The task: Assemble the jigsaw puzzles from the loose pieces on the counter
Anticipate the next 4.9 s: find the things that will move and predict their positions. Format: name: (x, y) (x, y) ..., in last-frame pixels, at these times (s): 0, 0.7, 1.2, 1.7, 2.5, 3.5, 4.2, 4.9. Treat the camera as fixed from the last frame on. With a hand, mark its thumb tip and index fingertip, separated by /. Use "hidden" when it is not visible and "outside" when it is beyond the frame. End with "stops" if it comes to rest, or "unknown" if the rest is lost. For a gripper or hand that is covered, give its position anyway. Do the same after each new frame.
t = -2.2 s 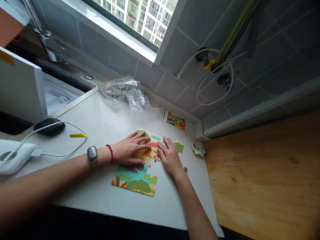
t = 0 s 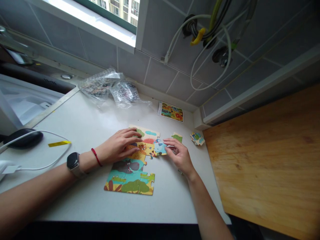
light blue puzzle piece with yellow edge: (160, 147) (157, 153) (161, 155) (163, 146) (164, 151) (166, 145) (164, 140) (164, 140)
right hand: (166, 147)/(162, 144) (155, 160)/(155, 146) (164, 162)/(161, 149) (166, 152)/(162, 145) (161, 160)/(158, 151) (164, 151)/(162, 142) (161, 146)/(159, 141) (162, 145)/(159, 143)

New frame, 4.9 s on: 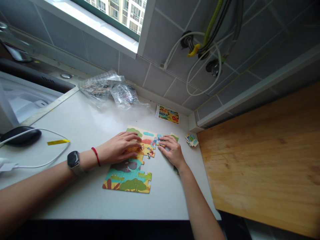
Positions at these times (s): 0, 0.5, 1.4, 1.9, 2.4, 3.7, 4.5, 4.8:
light blue puzzle piece with yellow edge: (161, 141) (161, 141) (161, 139) (166, 145) (166, 145) (166, 145) hidden hidden
puzzle piece with blue cloud and green bush: hidden hidden hidden (190, 140) (191, 138) (187, 141) (160, 142) (160, 142)
left hand: (137, 154)/(142, 149) (137, 154)/(142, 150) (153, 151)/(147, 149) (162, 141)/(149, 141) (147, 141)/(149, 140) (143, 147)/(147, 142) (146, 147)/(150, 142) (146, 146)/(149, 142)
right hand: (159, 146)/(157, 143) (160, 146)/(159, 143) (159, 145)/(158, 144) (186, 137)/(187, 133) (189, 140)/(192, 136) (182, 139)/(185, 138) (159, 147)/(158, 145) (159, 146)/(157, 145)

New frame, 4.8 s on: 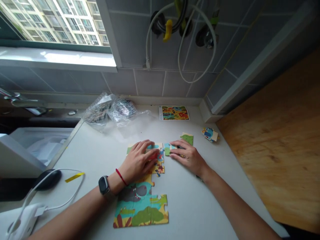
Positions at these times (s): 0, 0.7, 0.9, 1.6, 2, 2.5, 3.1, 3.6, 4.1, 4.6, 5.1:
puzzle piece with blue cloud and green bush: (170, 149) (165, 151) (165, 151) (167, 152) (165, 152) (165, 155) (162, 162) (161, 169) (161, 158) stops
left hand: (156, 158)/(159, 151) (161, 172)/(165, 159) (161, 170)/(164, 159) (161, 174)/(165, 158) (162, 173)/(165, 156) (161, 173)/(165, 158) (158, 173)/(164, 173) (152, 157)/(158, 156) (155, 161)/(160, 161) (157, 163)/(161, 161) (157, 166)/(164, 160)
right hand: (171, 154)/(168, 153) (169, 155)/(166, 155) (169, 155)/(166, 154) (179, 153)/(175, 150) (174, 155)/(170, 147) (177, 150)/(171, 145) (169, 165)/(164, 151) (173, 167)/(167, 162) (192, 142)/(190, 139) (189, 158)/(192, 148) (186, 146)/(181, 141)

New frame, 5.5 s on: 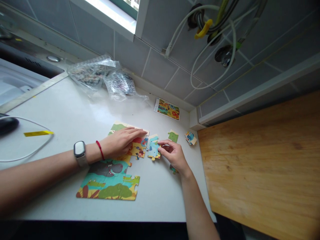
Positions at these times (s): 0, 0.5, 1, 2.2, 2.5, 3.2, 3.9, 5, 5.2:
light blue puzzle piece with yellow edge: (154, 151) (150, 152) (158, 144) (154, 149) (154, 147) (153, 138) (154, 144) (164, 158) (164, 158)
left hand: (128, 143)/(147, 135) (133, 142)/(147, 140) (128, 137)/(145, 129) (131, 134)/(143, 131) (130, 139)/(142, 142) (129, 140)/(139, 143) (139, 142)/(143, 141) stops
right hand: (157, 149)/(156, 144) (154, 149)/(153, 146) (163, 141)/(160, 139) (158, 146)/(157, 143) (158, 144)/(156, 141) (157, 135)/(156, 133) (160, 139)/(159, 139) (187, 138)/(193, 134) (188, 139)/(192, 135)

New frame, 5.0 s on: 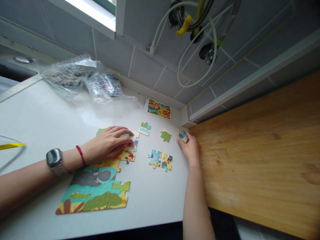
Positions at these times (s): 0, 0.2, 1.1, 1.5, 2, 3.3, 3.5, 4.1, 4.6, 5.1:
cream and blue puzzle piece: (182, 135) (183, 136) (142, 142) (140, 141) stops
blue and yellow elephant puzzle piece: hidden hidden (182, 136) (182, 136) (182, 136) (183, 133) (156, 142) (139, 141) (138, 149) (137, 151)
left hand: (127, 145)/(133, 143) (127, 145)/(134, 144) (127, 153)/(135, 151) (127, 152)/(132, 152) (129, 164)/(138, 150) (126, 162)/(136, 148) (124, 162)/(133, 149) (127, 153)/(132, 146) (128, 153)/(131, 147) (128, 155)/(129, 151)
right hand: (178, 137)/(184, 132) (179, 137)/(184, 132) (143, 150)/(141, 141) (143, 146)/(138, 142) (144, 146)/(138, 143) (181, 137)/(184, 131) (160, 148)/(158, 137) (140, 151)/(139, 140) (140, 160)/(136, 157) (137, 162)/(133, 158)

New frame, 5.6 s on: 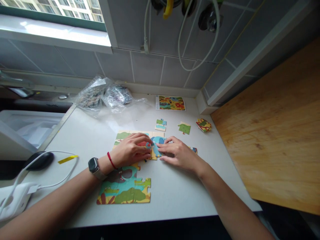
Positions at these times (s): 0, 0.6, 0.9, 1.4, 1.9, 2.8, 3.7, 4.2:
light blue puzzle piece with yellow edge: (178, 153) (178, 153) (178, 153) (178, 153) (178, 153) (176, 154) (167, 151) (166, 152)
green treetop puzzle piece: (185, 129) (185, 129) (184, 128) (180, 132) (175, 133) stops
left hand: (151, 155)/(151, 153) (151, 158)/(152, 153) (153, 165)/(156, 146) (150, 159)/(155, 147) (148, 159)/(154, 146) (149, 150)/(151, 142) stops
right hand: (161, 159)/(155, 152) (174, 136)/(170, 133) (182, 135)/(184, 123) (180, 137)/(180, 127) (182, 131)/(179, 126) (179, 161)/(176, 148) (173, 160)/(164, 154) (169, 159)/(163, 150)

